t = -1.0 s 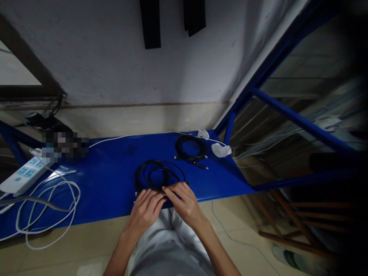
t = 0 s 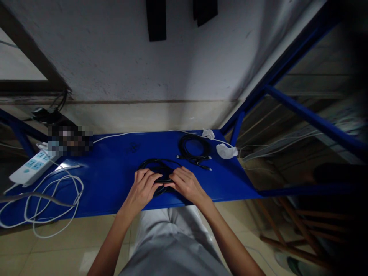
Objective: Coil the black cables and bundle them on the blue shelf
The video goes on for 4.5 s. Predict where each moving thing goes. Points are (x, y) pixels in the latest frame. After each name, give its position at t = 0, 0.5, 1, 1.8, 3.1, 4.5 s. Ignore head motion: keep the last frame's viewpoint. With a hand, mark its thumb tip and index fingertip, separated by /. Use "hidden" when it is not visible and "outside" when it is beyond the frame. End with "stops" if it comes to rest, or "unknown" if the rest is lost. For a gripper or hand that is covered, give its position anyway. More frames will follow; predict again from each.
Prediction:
coiled black cable: (160, 172) (159, 171) (158, 171) (153, 173) (151, 176) (165, 170)
left hand: (159, 182)/(162, 176) (154, 172)/(160, 163) (149, 171)/(154, 160) (140, 196)/(155, 189) (145, 161)/(148, 155) unknown
right hand: (167, 182)/(170, 180) (166, 174)/(165, 168) (168, 170)/(168, 169) (167, 179)/(164, 179) (168, 183)/(161, 156) (174, 137)/(178, 137)

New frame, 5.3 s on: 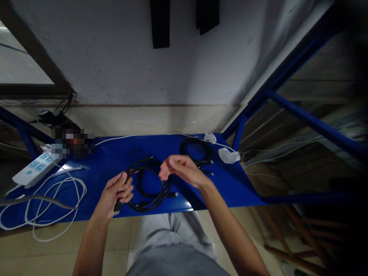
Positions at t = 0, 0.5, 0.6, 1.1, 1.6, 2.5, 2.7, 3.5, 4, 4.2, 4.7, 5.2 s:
coiled black cable: (147, 185) (153, 205) (153, 205) (154, 196) (155, 182) stops
black twist tie: hidden hidden (140, 149) (144, 148) (152, 159) (148, 161) (148, 161) (150, 161) hidden hidden hidden hidden
left hand: (130, 174)/(125, 183) (140, 183)/(139, 190) (141, 183)/(142, 188) (146, 176)/(142, 183) (153, 165)/(154, 162) (149, 163)/(150, 160) (149, 163)/(150, 160) (149, 164)/(150, 160) (152, 167)/(152, 166) (156, 167)/(155, 165) (155, 167)/(155, 164) (153, 165)/(151, 163)
right hand: (168, 160)/(160, 168) (141, 149)/(140, 145) (141, 148)/(141, 147) (146, 149)/(143, 148) (153, 160)/(154, 159) (151, 163)/(147, 165) (150, 163)/(147, 165) (150, 163)/(149, 162) (151, 162)/(153, 167) (151, 163)/(156, 167) (150, 163)/(155, 167) (149, 160)/(154, 167)

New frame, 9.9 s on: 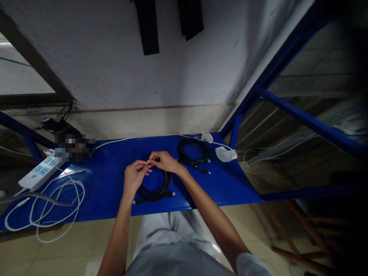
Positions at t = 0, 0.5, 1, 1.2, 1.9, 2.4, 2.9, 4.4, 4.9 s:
black twist tie: hidden hidden hidden hidden hidden hidden hidden (128, 155) (126, 163)
left hand: (149, 164)/(148, 164) (149, 167)/(151, 166) (146, 165)/(147, 166) (147, 165)/(148, 166) (148, 166)/(148, 167) (148, 165)/(148, 167) (148, 166)/(149, 167) (129, 156)/(129, 153) (127, 163)/(125, 162)
right hand: (149, 162)/(150, 163) (147, 161)/(150, 164) (150, 163)/(149, 164) (151, 164)/(149, 164) (155, 168)/(153, 164) (151, 205)/(152, 195) (151, 201)/(155, 194) (149, 194)/(158, 194) (148, 202)/(154, 195)

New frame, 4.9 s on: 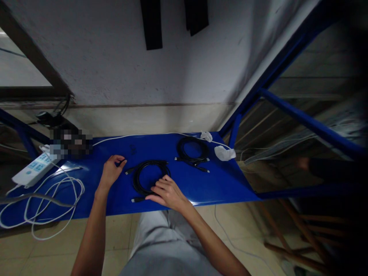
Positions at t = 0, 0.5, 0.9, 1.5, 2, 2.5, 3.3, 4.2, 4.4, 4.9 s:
black twist tie: (125, 160) (126, 170) (152, 183) hidden hidden hidden (156, 192) stops
left hand: (126, 160)/(124, 159) (126, 169)/(124, 167) (150, 184)/(152, 184) (157, 195)/(158, 182) (158, 194)/(159, 177) (154, 188)/(157, 188) (157, 194)/(163, 181) (155, 187)/(157, 187) stops
right hand: (147, 200)/(153, 193) (148, 199)/(150, 188) (150, 193)/(152, 184) (156, 186)/(155, 187) (158, 182)/(155, 181) (176, 173)/(172, 172) (158, 194)/(156, 193) (160, 193)/(161, 192) stops

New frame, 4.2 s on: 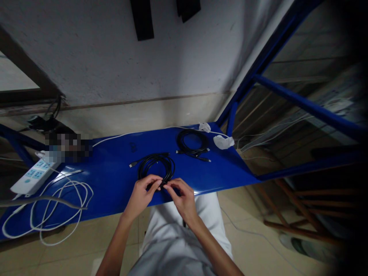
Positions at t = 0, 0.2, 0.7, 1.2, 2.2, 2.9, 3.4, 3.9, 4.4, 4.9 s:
right hand: (166, 186)/(166, 186) (166, 186)/(166, 186) (165, 187)/(165, 188) (164, 185)/(167, 186) (165, 182)/(172, 182) (165, 183)/(172, 181) (165, 183)/(172, 181) (165, 184)/(172, 181) (165, 183)/(172, 181) (166, 183)/(174, 186)

